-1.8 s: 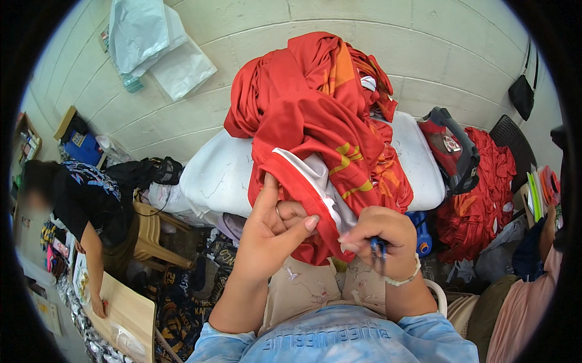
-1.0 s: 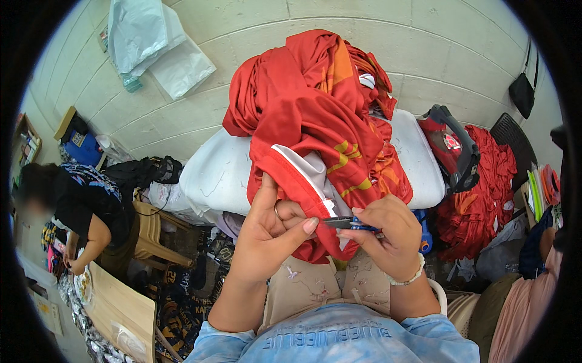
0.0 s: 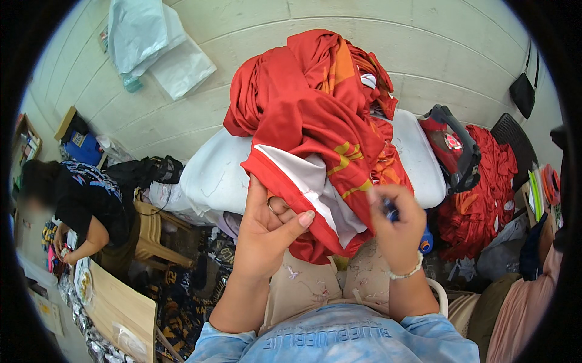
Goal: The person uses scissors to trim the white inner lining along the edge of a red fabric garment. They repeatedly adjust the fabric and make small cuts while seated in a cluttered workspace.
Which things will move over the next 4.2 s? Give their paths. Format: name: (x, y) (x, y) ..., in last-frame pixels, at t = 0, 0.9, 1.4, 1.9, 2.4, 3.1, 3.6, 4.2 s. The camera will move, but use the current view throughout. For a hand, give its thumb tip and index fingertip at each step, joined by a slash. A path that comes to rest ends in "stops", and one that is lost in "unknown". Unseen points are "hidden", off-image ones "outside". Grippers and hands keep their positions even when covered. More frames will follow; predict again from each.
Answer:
blue thread snips: (389, 209) (342, 231) (340, 233) (342, 228) (345, 229) (348, 236) (350, 229) (350, 229)
right hand: (366, 203)/(372, 193) (329, 241)/(345, 220) (327, 244)/(343, 222) (328, 238)/(344, 223) (330, 236)/(344, 223) (330, 249)/(348, 226) (332, 240)/(352, 220) (333, 239)/(352, 219)

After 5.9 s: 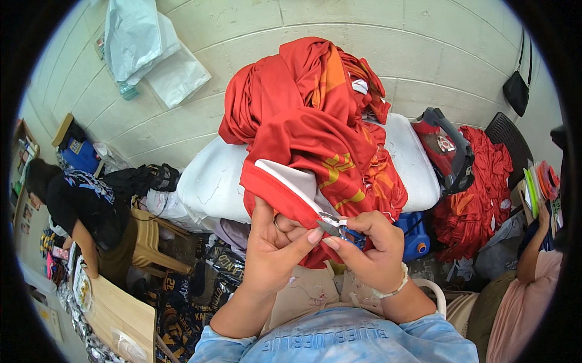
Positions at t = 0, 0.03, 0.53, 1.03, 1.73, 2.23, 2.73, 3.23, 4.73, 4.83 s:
red garment with white lining: (312, 181) (312, 181) (312, 177) (314, 177) (294, 187) (275, 191) (268, 204) (270, 196) (284, 182) (284, 168)
blue thread snips: (344, 232) (344, 232) (347, 228) (376, 212) (349, 218) (250, 213) (272, 252) (288, 228) (352, 63) (304, 22)
left hand: (316, 235)/(274, 175) (316, 236)/(273, 175) (314, 231)/(270, 170) (312, 226)/(268, 167) (241, 225)/(235, 196) (208, 233)/(209, 220) (195, 225)/(184, 220) (210, 215)/(199, 205) (214, 200)/(232, 208) (215, 180)/(239, 178)
right hand: (328, 245)/(345, 226) (329, 244)/(347, 227) (331, 237)/(347, 224) (361, 216)/(362, 195) (328, 220)/(325, 205) (234, 225)/(221, 198) (259, 271)/(257, 264) (265, 246)/(271, 236) (322, 70)/(330, 69) (281, 40)/(286, 22)

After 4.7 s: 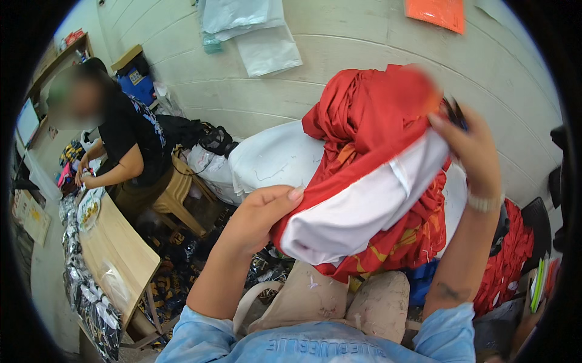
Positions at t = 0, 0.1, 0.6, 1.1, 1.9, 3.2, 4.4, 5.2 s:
red garment with white lining: (371, 195) (376, 183) (384, 208) (378, 205) (390, 210) (392, 214) (393, 209) (390, 207)
blue thread snips: (457, 116) (431, 62) (395, 251) (414, 262) (411, 259) (397, 257) (398, 264) (397, 257)
left hand: (297, 186)/(310, 200) (309, 168)/(329, 175) (336, 188)/(343, 161) (345, 194)/(327, 151) (379, 228)/(359, 168) (375, 248)/(354, 178) (377, 242)/(353, 176) (371, 233)/(347, 171)
right hand: (433, 111)/(436, 113) (409, 69)/(415, 54) (364, 243)/(376, 239) (388, 255)/(395, 256) (386, 256)/(399, 246) (376, 271)/(403, 251) (378, 264)/(393, 248) (381, 264)/(402, 251)

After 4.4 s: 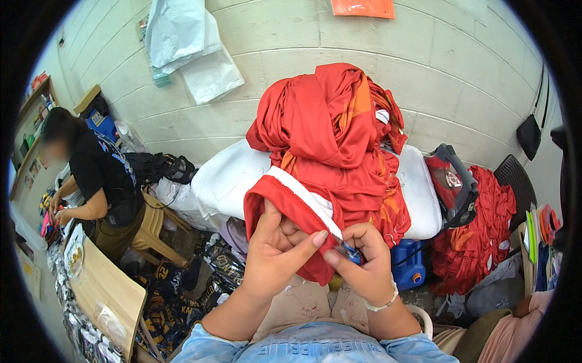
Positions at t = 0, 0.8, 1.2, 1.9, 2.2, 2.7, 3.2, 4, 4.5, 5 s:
blue thread snips: (350, 252) (347, 246) (345, 241) (348, 241) (350, 242) (354, 249) (349, 240) (346, 237) (351, 248) (343, 238)
left hand: (317, 235)/(283, 179) (308, 227)/(277, 175) (314, 232)/(281, 177) (318, 238)/(285, 183) (320, 237)/(288, 183) (320, 231)/(282, 178) (309, 225)/(271, 176) (317, 231)/(281, 181) (311, 222)/(273, 180) (311, 230)/(272, 185)

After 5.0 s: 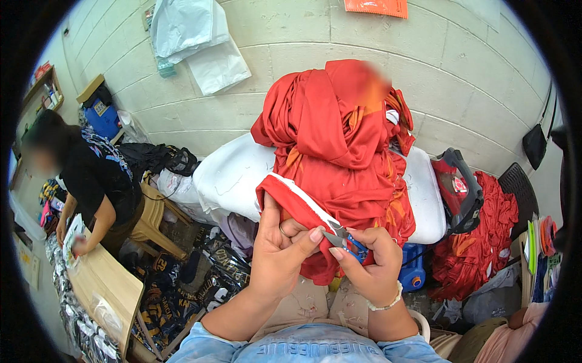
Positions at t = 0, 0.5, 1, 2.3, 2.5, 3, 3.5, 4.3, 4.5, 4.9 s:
red garment with white lining: (333, 201) (334, 203) (332, 204) (331, 205) (330, 205) (329, 209) (319, 211) (316, 211) stops
blue thread snips: (348, 242) (349, 247) (350, 247) (359, 252) (362, 239) (350, 226) (321, 211) (324, 238) (316, 231) (324, 252)
left hand: (317, 233)/(277, 183) (319, 241)/(278, 185) (319, 241)/(275, 186) (315, 239)/(281, 189) (309, 237)/(282, 193) (289, 240)/(280, 216) (290, 242)/(295, 236) (245, 228)/(262, 215) (278, 247)/(284, 230) (245, 226)/(263, 218)
right hand: (334, 252)/(352, 237) (334, 258)/(353, 246) (335, 255)/(353, 243) (329, 252)/(341, 254) (330, 242)/(342, 246) (317, 229)/(322, 233) (291, 213)/(289, 200) (295, 243)/(297, 237) (289, 235)/(291, 228) (301, 260)/(309, 237)

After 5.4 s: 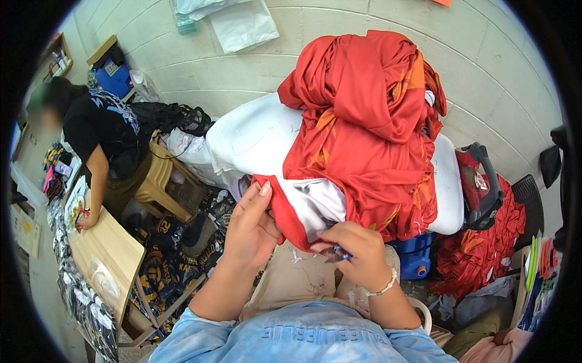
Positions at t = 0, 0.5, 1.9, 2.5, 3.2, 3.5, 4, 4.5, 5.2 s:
blue thread snips: (339, 252) (390, 223) (358, 217) (362, 228) (363, 238) (360, 238) (349, 228) stops
left hand: (263, 190)/(278, 176) (282, 253)/(289, 244) (248, 152)/(286, 140) (295, 188)/(309, 170) (294, 193)/(293, 165) (309, 207)/(301, 170) (313, 219)/(304, 176) (312, 226)/(305, 180) (318, 228)/(308, 175)
right hand: (334, 250)/(330, 232) (368, 222)/(378, 218) (330, 215)/(335, 207) (324, 226)/(348, 212) (331, 238)/(346, 234) (333, 241)/(350, 224) (328, 246)/(348, 217) (325, 245)/(352, 222) (330, 242)/(356, 226)

